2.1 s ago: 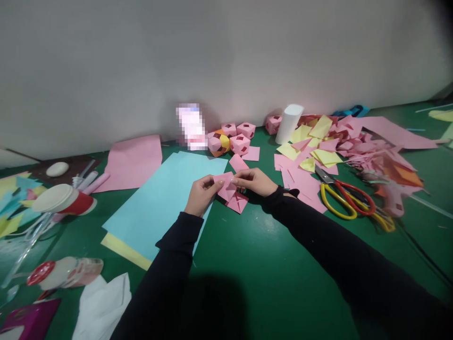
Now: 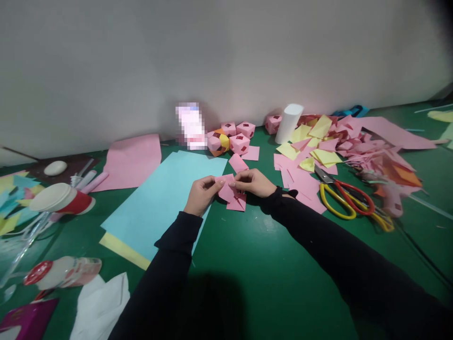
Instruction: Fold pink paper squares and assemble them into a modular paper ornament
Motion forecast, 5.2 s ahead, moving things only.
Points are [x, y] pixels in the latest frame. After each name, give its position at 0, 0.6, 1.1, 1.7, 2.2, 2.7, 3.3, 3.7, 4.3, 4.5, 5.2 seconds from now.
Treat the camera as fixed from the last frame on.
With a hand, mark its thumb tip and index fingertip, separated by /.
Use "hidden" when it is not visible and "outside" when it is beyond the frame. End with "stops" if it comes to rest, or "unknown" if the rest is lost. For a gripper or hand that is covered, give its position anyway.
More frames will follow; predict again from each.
right hand: [229, 185]/[234, 189] [229, 184]/[234, 190] [231, 179]/[236, 187] [230, 178]/[239, 189] [228, 183]/[236, 192] [227, 189]/[235, 195] [230, 180]/[235, 186] [234, 172]/[234, 182] [235, 180]/[232, 183] [231, 183]/[232, 186] [226, 187]/[236, 191]

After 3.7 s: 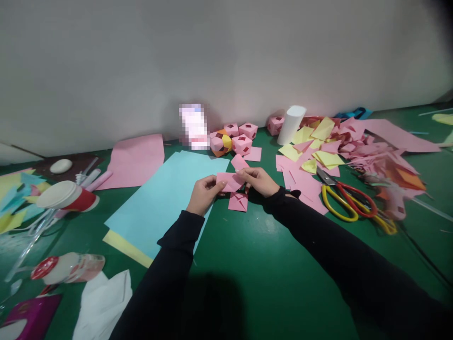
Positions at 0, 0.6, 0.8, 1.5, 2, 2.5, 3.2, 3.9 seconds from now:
right hand: [236, 173]/[236, 182] [237, 180]/[234, 183] [233, 183]/[234, 186] [228, 187]/[238, 191] [230, 184]/[234, 190] [230, 182]/[236, 188] [233, 176]/[239, 187] [230, 183]/[237, 191]

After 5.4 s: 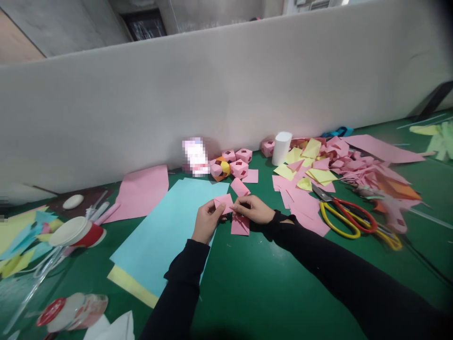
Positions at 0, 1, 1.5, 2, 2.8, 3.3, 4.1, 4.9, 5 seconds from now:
folded pink paper square: [224, 203] [222, 205] [223, 205] [225, 206] [225, 206] [227, 207] [228, 211] stops
left hand: [229, 203]/[229, 203] [230, 204]/[227, 207] [230, 204]/[228, 207] [230, 205]/[226, 211] [230, 204]/[223, 214] [231, 206]/[231, 206] [227, 202]/[224, 213] [227, 202]/[226, 209] [226, 201]/[223, 212]

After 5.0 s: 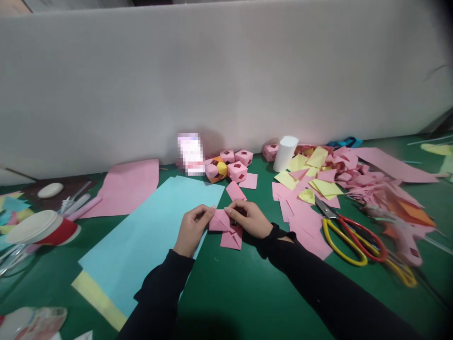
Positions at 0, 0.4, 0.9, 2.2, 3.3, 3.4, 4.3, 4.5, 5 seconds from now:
folded pink paper square: [220, 221] [224, 224] [230, 240] stops
pink paper square: [236, 192] [236, 192] [236, 192] [221, 200] [217, 204] [217, 204] [220, 190] [221, 190] [224, 192]
pink paper square: hidden hidden hidden hidden [225, 193] [232, 188] [231, 183] stops
left hand: [218, 208]/[214, 220] [213, 203]/[218, 215] [214, 203]/[221, 214] [217, 205]/[207, 193] [208, 200]/[211, 202] [205, 200]/[209, 206] [222, 191]/[208, 189] [224, 194]/[209, 187] [225, 192]/[217, 188]
right hand: [225, 210]/[228, 217] [227, 210]/[235, 219] [235, 203]/[243, 208] [228, 217]/[216, 209] [230, 212]/[226, 200] [230, 210]/[231, 194] [226, 202]/[228, 194] [226, 199]/[227, 194] [233, 181]/[234, 195]

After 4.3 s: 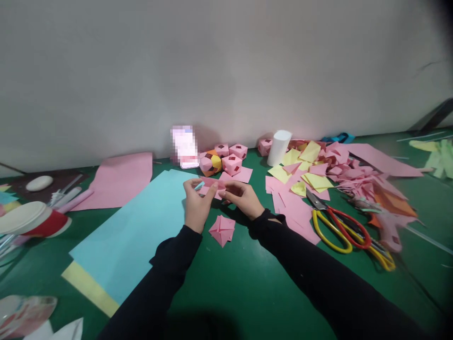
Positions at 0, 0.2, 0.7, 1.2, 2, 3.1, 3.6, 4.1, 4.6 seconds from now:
left hand: [215, 184]/[200, 182] [216, 187]/[202, 180] [217, 185]/[210, 181] [214, 182]/[208, 182] [217, 183]/[217, 182] [212, 184]/[207, 185] [213, 184]/[207, 185] [208, 181]/[210, 186] [215, 184]/[212, 184]
right hand: [218, 195]/[220, 188] [219, 192]/[220, 188] [225, 173]/[227, 189] [226, 180]/[227, 185] [220, 186]/[223, 190] [223, 180]/[223, 183] [223, 181]/[224, 186] [217, 191]/[220, 192] [220, 185]/[224, 187]

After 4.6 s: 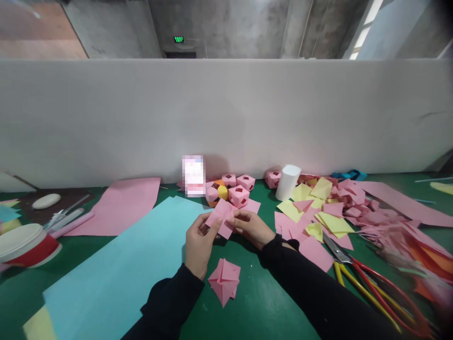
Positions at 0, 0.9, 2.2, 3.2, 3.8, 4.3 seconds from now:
left hand: [223, 218]/[219, 217] [228, 221]/[225, 227] [221, 217]/[223, 230] [228, 220]/[226, 221] stops
right hand: [228, 219]/[232, 221] [225, 229]/[233, 227] [228, 216]/[232, 225] stops

